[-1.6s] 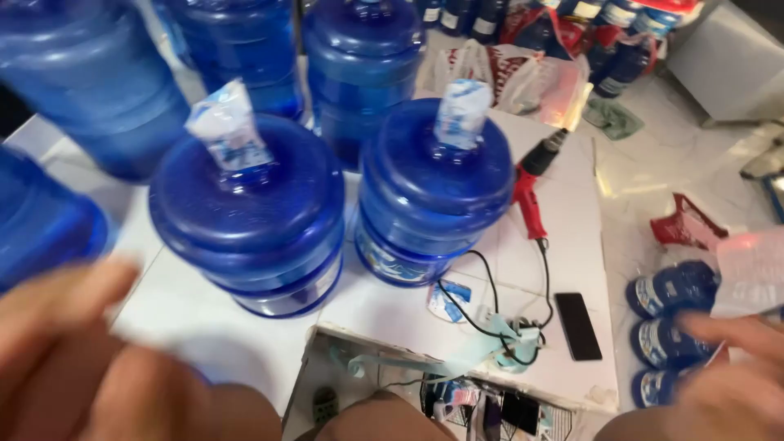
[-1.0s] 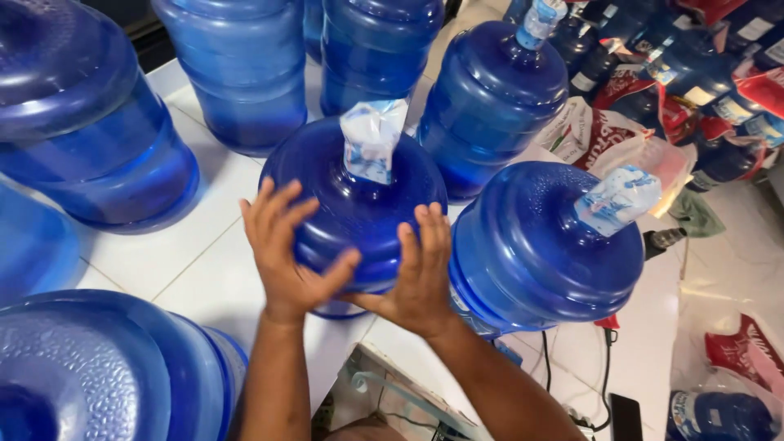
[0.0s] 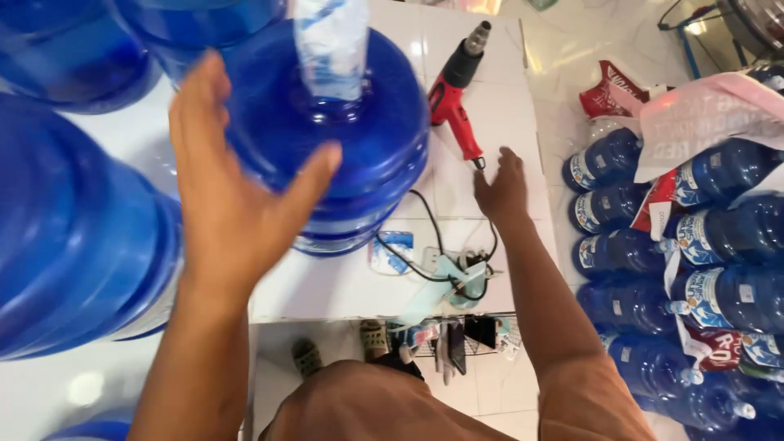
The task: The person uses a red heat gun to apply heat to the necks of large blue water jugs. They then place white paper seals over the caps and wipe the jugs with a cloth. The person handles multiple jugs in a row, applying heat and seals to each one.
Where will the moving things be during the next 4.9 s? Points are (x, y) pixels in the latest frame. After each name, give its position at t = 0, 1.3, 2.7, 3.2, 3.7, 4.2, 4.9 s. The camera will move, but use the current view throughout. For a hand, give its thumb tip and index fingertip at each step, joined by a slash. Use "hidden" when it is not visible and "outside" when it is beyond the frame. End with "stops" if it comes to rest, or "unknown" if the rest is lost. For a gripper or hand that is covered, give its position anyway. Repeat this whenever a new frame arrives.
red heat gun: (453, 92) (613, 256) (718, 311) (690, 305) (711, 349) (694, 308) (704, 357)
blue water jug with neck seal: (328, 135) (324, 152) (330, 161) (325, 163) (325, 159) (329, 165) (331, 173)
left hand: (319, 150)/(212, 63) (344, 87)/(307, 40) (354, 84)/(320, 50) (354, 85)/(321, 59) (355, 78)/(315, 56) (354, 86)/(317, 62) (351, 91)/(310, 51)
right hand: (474, 168)/(494, 146) (516, 288)/(528, 239) (586, 372)/(570, 315) (572, 363)/(561, 313) (564, 396)/(540, 336) (583, 381)/(561, 325) (612, 415)/(583, 358)

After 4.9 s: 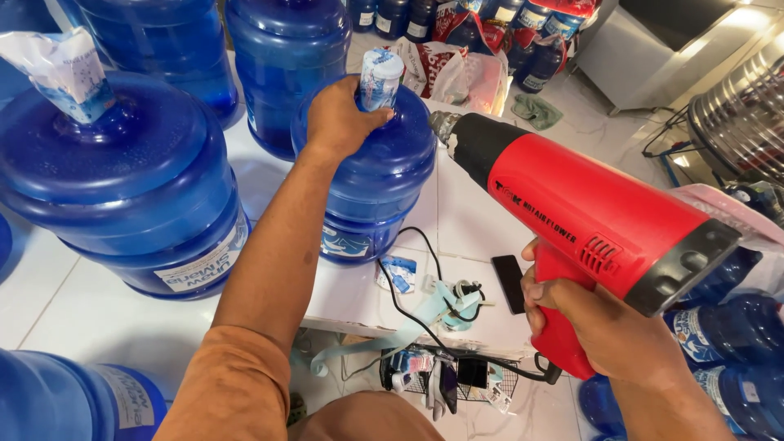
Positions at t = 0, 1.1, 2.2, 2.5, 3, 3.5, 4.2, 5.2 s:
red heat gun: (582, 220) (608, 211) (608, 184) (607, 172) (586, 154) (570, 125) (559, 89) (552, 185)
blue water jug with neck seal: (365, 172) (370, 167) (370, 167) (370, 167) (337, 178) (344, 177) (342, 174) (346, 167)
left hand: (389, 111)/(369, 89) (319, 295)/(316, 289) (308, 335)/(290, 312) (352, 72)/(334, 54) (285, 125)/(256, 110) (365, 222)/(317, 139) (377, 212)/(320, 137) (354, 221)/(315, 123)
right hand: (542, 286)/(525, 257) (568, 286)/(562, 258) (560, 251)/(553, 219) (550, 241)/(538, 214) (544, 226)/(530, 199) (543, 203)/(518, 180) (534, 181)/(508, 156) (518, 247)/(504, 226)

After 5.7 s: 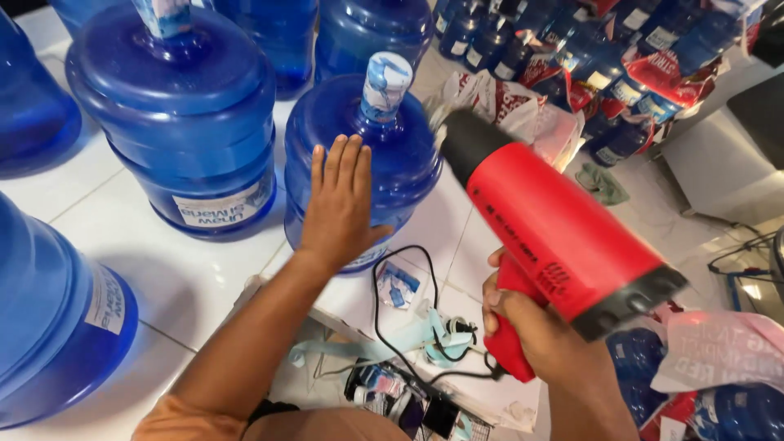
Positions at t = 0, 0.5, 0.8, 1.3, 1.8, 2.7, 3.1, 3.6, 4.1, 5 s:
red heat gun: (551, 239) (555, 220) (557, 214) (528, 208) (563, 202) (531, 173) (518, 194) (500, 190) (511, 198) (502, 224)
blue water jug with neck seal: (363, 169) (370, 149) (380, 147) (349, 132) (354, 131) (353, 142) (357, 146) (355, 142) (349, 140) (351, 152)
left hand: (397, 218)/(358, 138) (436, 196)/(403, 128) (377, 190)/(367, 91) (396, 188)/(355, 101) (391, 187)/(363, 102) (407, 192)/(358, 113) (366, 205)/(355, 105) (370, 195)/(339, 95) (395, 203)/(362, 110) (380, 202)/(346, 112)
right hand: (501, 291)/(497, 262) (490, 280)/(487, 252) (503, 278)/(495, 244) (482, 269)/(468, 239) (484, 250)/(487, 223) (478, 240)/(474, 212) (476, 255)/(473, 234) (467, 256)/(459, 230) (472, 262)/(463, 234) (467, 284)/(457, 254)

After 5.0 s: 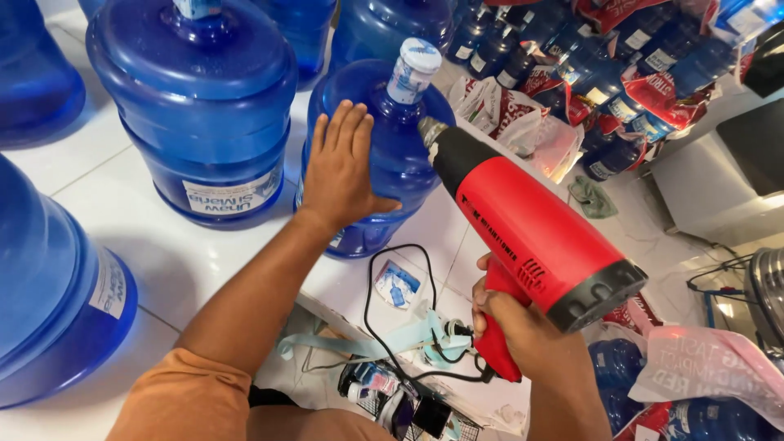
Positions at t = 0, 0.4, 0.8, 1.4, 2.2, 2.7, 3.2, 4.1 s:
red heat gun: (527, 239) (586, 247) (584, 252) (519, 241) (515, 214) (598, 164) (595, 152) (500, 213)
blue water jug with neck seal: (377, 157) (399, 141) (388, 156) (368, 163) (371, 128) (381, 129) (373, 123) (393, 122)
left hand: (397, 206)/(373, 115) (439, 198)/(409, 115) (377, 207)/(382, 101) (378, 212)/(358, 118) (355, 105)/(355, 82) (361, 84)/(365, 56) (381, 117)/(372, 87) (421, 183)/(410, 97)
right hand: (490, 295)/(480, 265) (517, 297)/(516, 268) (507, 308)/(509, 277) (485, 302)/(482, 274) (462, 272)/(460, 246) (524, 226)/(525, 201) (513, 210)/(516, 185) (448, 260)/(453, 237)

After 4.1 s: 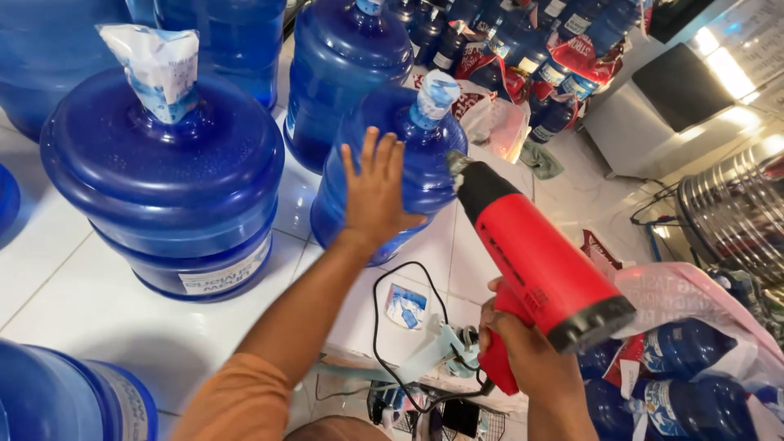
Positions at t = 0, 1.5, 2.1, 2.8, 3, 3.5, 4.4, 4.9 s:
red heat gun: (533, 263) (645, 260) (546, 272) (557, 273) (550, 257) (548, 232) (502, 171) (455, 121)
blue water jug with neck seal: (169, 178) (169, 178) (169, 178) (169, 178) (169, 178) (169, 178) (203, 173) (205, 177)
blue water jug with neck seal: (390, 172) (477, 200) (419, 170) (427, 141) (437, 125) (413, 239) stops
left hand: (427, 224)/(403, 144) (439, 169)/(428, 145) (457, 217)/(431, 154) (446, 209)/(389, 155) (460, 186)/(408, 137) (286, 179)/(281, 184) (212, 97)/(108, 44) (213, 100)/(125, 59)
right hand: (492, 316)/(491, 292) (601, 309)/(595, 283) (501, 311)/(501, 288) (496, 307)/(504, 280) (515, 298)/(500, 275) (515, 287)/(491, 270) (462, 257)/(447, 226) (435, 231)/(407, 209)

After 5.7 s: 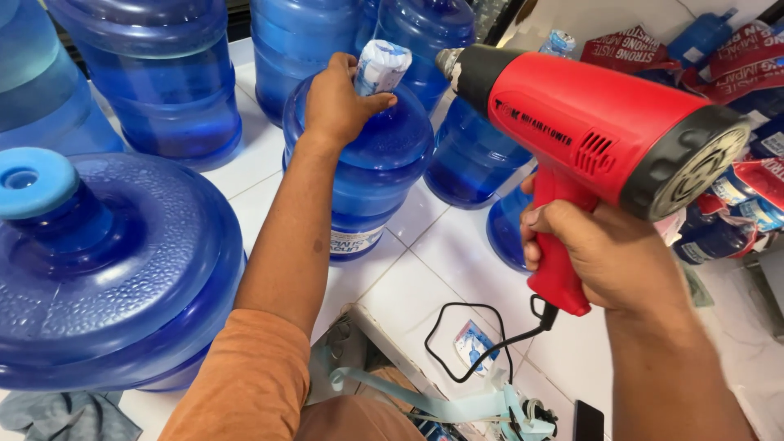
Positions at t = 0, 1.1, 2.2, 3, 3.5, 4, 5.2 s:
red heat gun: (588, 135) (575, 194) (596, 214) (614, 202) (655, 204) (609, 206) (647, 253)
blue water jug with neck seal: (359, 159) (358, 160) (356, 152) (380, 161) (373, 183) (414, 166) (393, 166)
left hand: (396, 101)/(355, 64) (394, 101)/(349, 55) (428, 191)/(370, 119) (363, 97)/(338, 83) (426, 222)/(396, 150) (389, 134)/(398, 123) (465, 204)/(415, 140)
right hand: (540, 213)/(526, 194) (535, 265)/(517, 232) (539, 274)/(534, 249) (571, 268)/(553, 238) (590, 270)/(575, 240) (561, 264)/(554, 237) (562, 305)/(564, 275)

